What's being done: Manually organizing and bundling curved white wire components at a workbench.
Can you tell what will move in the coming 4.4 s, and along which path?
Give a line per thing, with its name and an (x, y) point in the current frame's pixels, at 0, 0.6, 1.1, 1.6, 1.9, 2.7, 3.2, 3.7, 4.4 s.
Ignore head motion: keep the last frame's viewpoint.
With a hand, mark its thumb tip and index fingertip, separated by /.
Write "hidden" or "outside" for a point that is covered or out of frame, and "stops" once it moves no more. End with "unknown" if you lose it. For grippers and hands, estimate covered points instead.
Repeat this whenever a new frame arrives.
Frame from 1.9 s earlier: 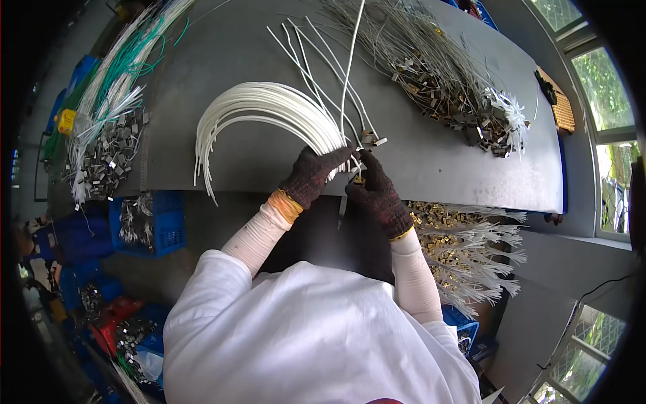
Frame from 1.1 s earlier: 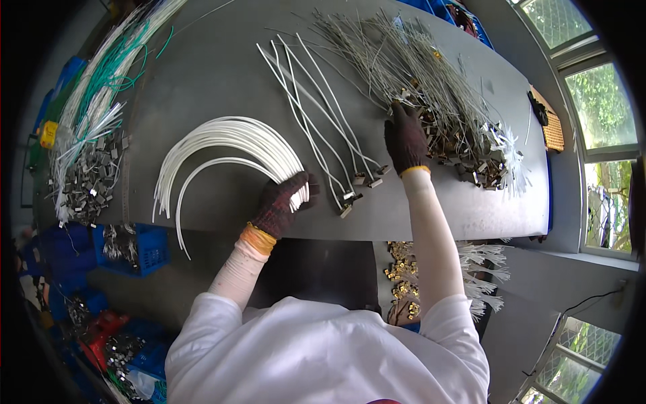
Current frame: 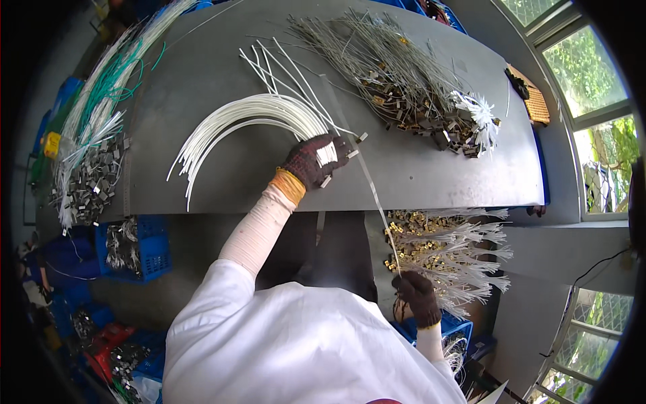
bundle of curved white sleeves: (254, 107) (208, 110) (207, 112) (205, 110) (207, 110) (236, 131) (232, 124) stops
wire with metal terminal: (371, 187) (347, 212) (347, 212) (346, 210) (347, 208) (287, 125) (292, 114) hidden hidden
left hand: (326, 135)/(338, 136) (277, 105)/(280, 102) (276, 107)/(279, 104) (272, 107)/(276, 105) (271, 107)/(275, 104) (312, 182)/(318, 174) (298, 182)/(313, 169) (284, 158)/(292, 155) (293, 152)/(301, 150)
right hand: (399, 282)/(397, 283) (394, 300)/(395, 304) (395, 302)/(392, 303) (397, 297)/(393, 300) (394, 297)/(394, 297) (339, 219)/(339, 194) (320, 188)/(329, 157) (386, 131)/(387, 123) (412, 268)/(408, 266)

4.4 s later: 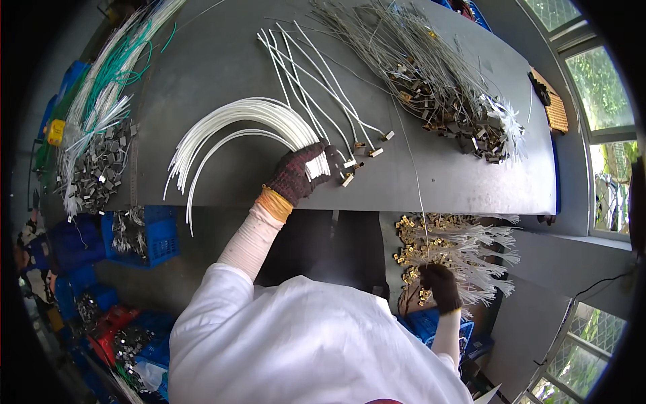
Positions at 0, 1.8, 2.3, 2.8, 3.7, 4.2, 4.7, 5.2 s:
bundle of curved white sleeves: (247, 110) (255, 111) (267, 111) (244, 107) (319, 114) (358, 119) (292, 82) (246, 93)
wire with metal terminal: (415, 174) (330, 124) (327, 127) hidden hidden hidden hidden hidden
wire with metal terminal: hidden hidden hidden hidden (441, 139) (423, 192) (391, 222) (376, 219)
left hand: (317, 146)/(325, 143) (336, 166)/(343, 160) (340, 159)/(351, 162) (313, 151)/(320, 145) (384, 188)/(386, 180) (418, 189)/(421, 186) (362, 108)/(371, 108) (322, 99)/(328, 95)
right hand: (425, 271)/(422, 269) (353, 224)/(351, 216) (355, 221)/(355, 203) (406, 153)/(419, 135) (425, 198)/(425, 192) (407, 273)/(403, 274) (396, 309)/(393, 304) (400, 312)/(397, 308)

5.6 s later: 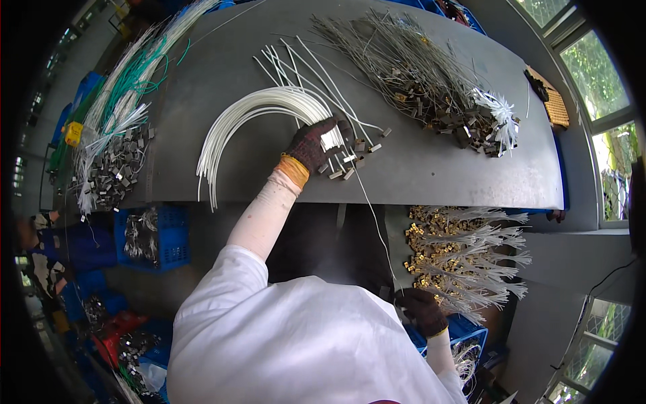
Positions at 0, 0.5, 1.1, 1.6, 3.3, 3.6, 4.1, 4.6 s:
bundle of curved white sleeves: (264, 100) (271, 114) (275, 112) (267, 105) (270, 110) (272, 107) (286, 106) (317, 98)
wire with metal terminal: (373, 212) (315, 122) (320, 111) (320, 110) (301, 105) (299, 103) hidden hidden
wire with metal terminal: hidden hidden hidden hidden hidden hidden (368, 98) (380, 123)
left hand: (331, 120)/(339, 118) (327, 179)/(346, 160) (331, 171)/(351, 156) (329, 162)/(344, 151) (327, 155)/(337, 149) (322, 142)/(330, 144) (346, 156)/(356, 152) (389, 164)/(388, 165)
right hand: (403, 304)/(400, 296) (372, 214)/(371, 199) (358, 188)/(362, 170) (349, 188)/(355, 166) (343, 167)/(352, 140) (420, 117)/(419, 101) (410, 147)/(413, 146) (384, 189)/(383, 191)

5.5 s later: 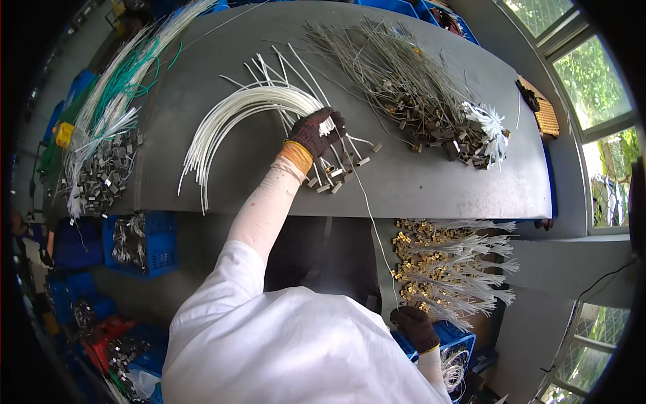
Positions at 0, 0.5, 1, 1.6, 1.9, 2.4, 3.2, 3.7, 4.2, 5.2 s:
bundle of curved white sleeves: (254, 99) (251, 101) (248, 101) (267, 118) (267, 121) (268, 116) (256, 104) (245, 97) (261, 102) (203, 82)
wire with metal terminal: (370, 215) (368, 212) (368, 212) (314, 119) (317, 115) (324, 111) hidden hidden hidden hidden
single white sleeve: hidden hidden hidden hidden hidden (239, 148) (241, 156) (271, 126) (281, 96) hidden
left hand: (328, 111)/(332, 110) (325, 112)/(329, 112) (323, 112)/(328, 111) (335, 181)/(345, 172) (328, 192)/(344, 176) (324, 184)/(340, 171) (330, 177)/(330, 177) (321, 164)/(322, 165) (322, 182)/(327, 162) (286, 110)/(287, 97)
right hand: (398, 322)/(393, 317) (399, 320)/(395, 317) (398, 319)/(395, 317) (359, 228)/(362, 208) (345, 206)/(351, 186) (346, 188)/(348, 172) (299, 140)/(290, 115) (370, 146)/(370, 140) (330, 170)/(332, 168) (400, 186)/(398, 185)

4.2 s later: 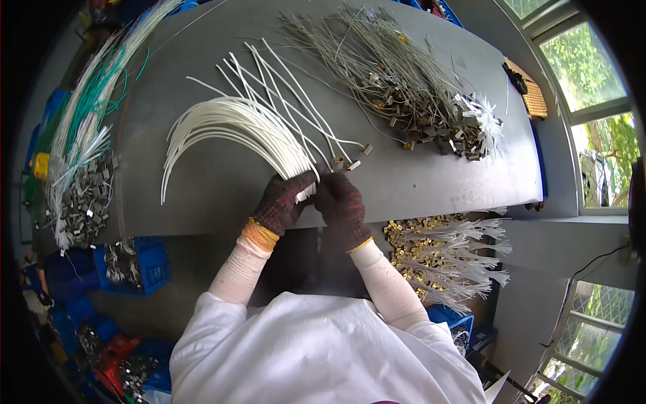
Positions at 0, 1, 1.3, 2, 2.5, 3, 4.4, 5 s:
bundle of curved white sleeves: (238, 116) (172, 102) (238, 128) (218, 123) (193, 121) (209, 130) (211, 126) (217, 118)
wire with metal terminal: hidden (354, 120) (385, 165) (346, 220) (353, 226) (352, 231) (283, 132) hidden
left hand: (313, 197)/(317, 177) (268, 124)/(267, 108) (318, 158)/(325, 147) (313, 138)/(307, 122) (276, 101)/(286, 101) (296, 129)/(303, 127) (291, 190)/(298, 182) (282, 164)/(287, 171)
right hand: (321, 184)/(322, 180) (392, 187)/(391, 187) (431, 235)/(431, 229) (386, 286)/(383, 285) (400, 305)/(395, 306) (390, 296)/(387, 297) (338, 187)/(347, 159) (386, 139)/(386, 134)

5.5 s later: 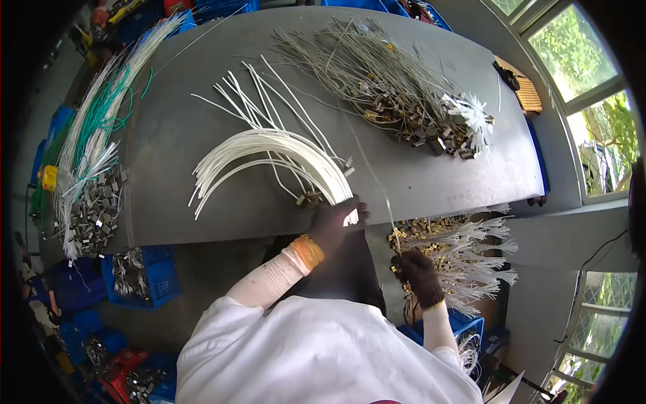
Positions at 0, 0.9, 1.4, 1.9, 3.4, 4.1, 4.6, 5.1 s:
bundle of curved white sleeves: (273, 142) (215, 130) (214, 130) (215, 127) (236, 148) (237, 134) (247, 138) (236, 134)
wire with metal terminal: (373, 174) (362, 225) (359, 224) (360, 226) (301, 152) (288, 136) (285, 130) hidden
left hand: (359, 209)/(360, 200) (294, 124)/(299, 119) (292, 128)/(299, 125) (294, 127)/(300, 124) (313, 207)/(326, 194) (313, 178)/(319, 174) (310, 200)/(327, 186) (295, 177)/(300, 177)
right hand: (401, 259)/(396, 261) (404, 317)/(400, 313) (400, 314)/(399, 311) (402, 314)/(402, 309) (336, 221)/(336, 201) (335, 232)/(338, 216) (328, 210)/(334, 187) (395, 141)/(397, 125)

